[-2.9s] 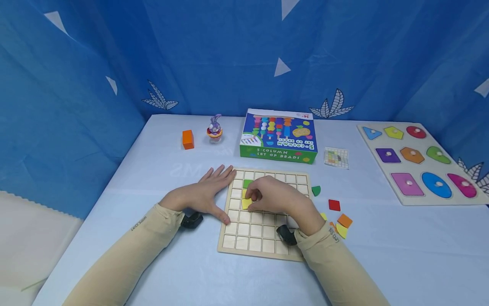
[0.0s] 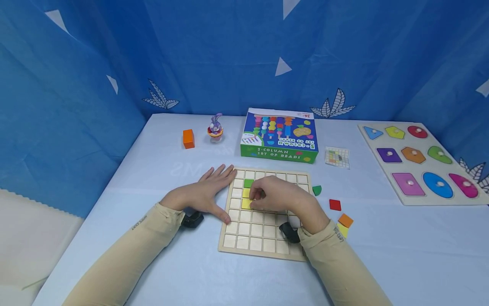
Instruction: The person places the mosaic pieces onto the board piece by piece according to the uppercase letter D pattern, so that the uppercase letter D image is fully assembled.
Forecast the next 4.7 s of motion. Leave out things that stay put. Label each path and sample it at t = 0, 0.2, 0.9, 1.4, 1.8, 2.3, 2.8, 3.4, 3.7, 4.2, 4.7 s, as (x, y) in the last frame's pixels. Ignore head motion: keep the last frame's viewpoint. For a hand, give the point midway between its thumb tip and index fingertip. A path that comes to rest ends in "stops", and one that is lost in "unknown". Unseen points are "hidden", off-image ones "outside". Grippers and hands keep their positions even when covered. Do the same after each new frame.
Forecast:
right hand: (250, 207) (250, 207) (250, 207) (255, 202) (272, 190) (295, 183) (311, 187) (331, 196) (334, 204) stops

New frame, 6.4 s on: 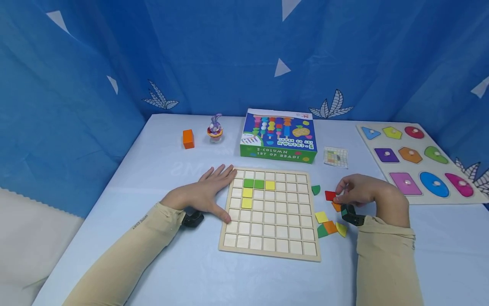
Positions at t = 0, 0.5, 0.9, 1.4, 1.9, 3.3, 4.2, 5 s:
orange square tile: (337, 207) (338, 203) (338, 201) (339, 201) (336, 196) (290, 197) (272, 207) (257, 215)
right hand: (339, 203) (340, 206) (343, 205) (342, 205) (337, 199) (292, 199) (273, 209) (258, 217)

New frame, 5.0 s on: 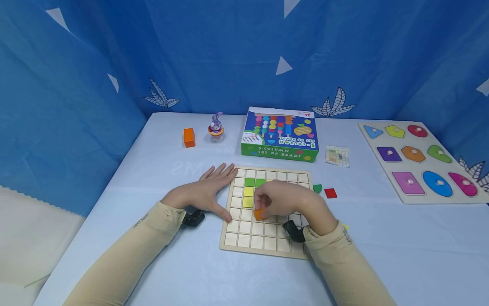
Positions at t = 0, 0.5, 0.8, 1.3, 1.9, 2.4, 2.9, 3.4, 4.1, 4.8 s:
orange square tile: (258, 214) (255, 215) (251, 218) (244, 222) stops
right hand: (259, 217) (256, 217) (251, 220) (245, 222) (253, 211) (292, 195) (334, 217) (339, 232) (340, 231) (333, 223)

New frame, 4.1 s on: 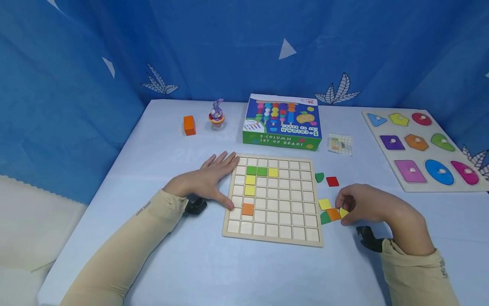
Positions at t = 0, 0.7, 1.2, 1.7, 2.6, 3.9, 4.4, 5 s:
yellow square tile: (325, 204) (325, 204) (324, 202) (310, 187) (257, 192) (248, 202) stops
right hand: (342, 220) (335, 213) (325, 206) (311, 191) (258, 196) (245, 212) (243, 217) (290, 209)

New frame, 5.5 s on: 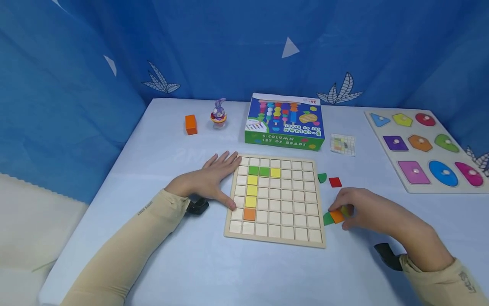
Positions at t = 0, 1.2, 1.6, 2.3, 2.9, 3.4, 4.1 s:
orange square tile: (337, 216) (311, 197) (281, 204) (262, 215) stops
right hand: (335, 226) (307, 204) (279, 211) (259, 222) (259, 223) (286, 203) (335, 202)

